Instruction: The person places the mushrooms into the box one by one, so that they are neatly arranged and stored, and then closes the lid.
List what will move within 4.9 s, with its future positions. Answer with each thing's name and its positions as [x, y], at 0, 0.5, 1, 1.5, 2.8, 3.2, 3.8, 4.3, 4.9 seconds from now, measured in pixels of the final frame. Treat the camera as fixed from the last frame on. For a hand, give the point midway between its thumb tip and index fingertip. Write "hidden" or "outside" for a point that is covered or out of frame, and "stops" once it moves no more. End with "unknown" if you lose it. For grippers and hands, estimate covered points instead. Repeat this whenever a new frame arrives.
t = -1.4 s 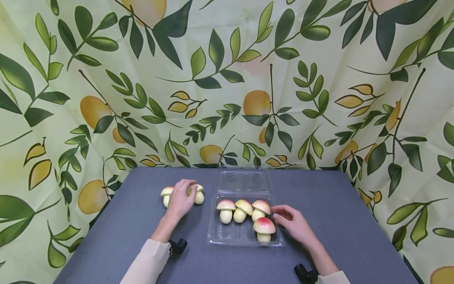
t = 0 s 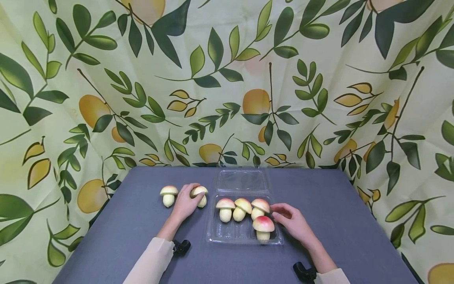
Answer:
cream mushroom with pink cap: [199, 196] [202, 196] [206, 194] [216, 199] [241, 222] [242, 227] stops
left hand: [203, 190] [205, 190] [210, 189] [221, 195] [247, 220] [248, 225] [247, 225] [238, 216] [222, 206]

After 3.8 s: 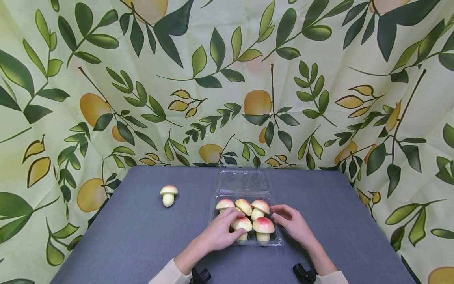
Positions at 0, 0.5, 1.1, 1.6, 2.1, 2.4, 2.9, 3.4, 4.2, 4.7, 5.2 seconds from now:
cream mushroom with pink cap: [168, 196] [168, 196] [168, 196] [168, 196] [168, 196] [168, 196] [168, 196] [169, 195] [180, 199] [188, 199] [196, 199]
left hand: [248, 226] [238, 217] [222, 207] [204, 193] [186, 181] [179, 179] [170, 182] [170, 188] [183, 192] [192, 193] [199, 193]

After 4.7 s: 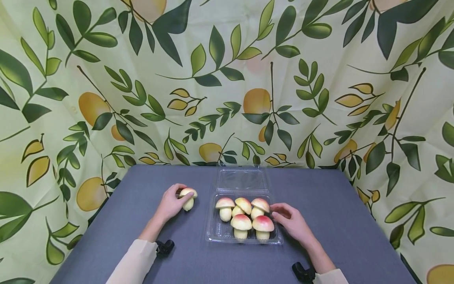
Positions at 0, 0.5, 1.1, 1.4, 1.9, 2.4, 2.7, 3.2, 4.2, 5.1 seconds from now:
cream mushroom with pink cap: [188, 198] [196, 198] [206, 199] [212, 202] [222, 212] [224, 219] [223, 222] [223, 227] stops
left hand: [192, 192] [199, 193] [210, 195] [216, 199] [227, 209] [230, 217] [228, 221] [223, 219] [209, 195] [214, 186]

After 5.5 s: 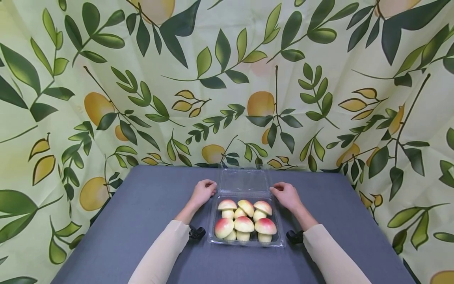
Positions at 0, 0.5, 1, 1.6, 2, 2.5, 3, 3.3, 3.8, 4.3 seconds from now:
left hand: [218, 186] [218, 180] [216, 173] [212, 177] [213, 188] [214, 203] [216, 208] [217, 205] [216, 201] [219, 216]
right hand: [276, 189] [278, 183] [283, 174] [285, 181] [285, 192] [282, 207] [280, 212] [280, 211] [279, 208] [279, 207]

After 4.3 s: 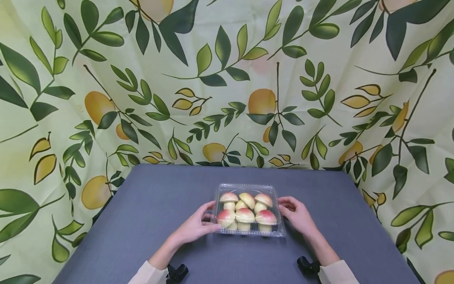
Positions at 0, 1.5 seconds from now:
right hand: [281, 205] [282, 215]

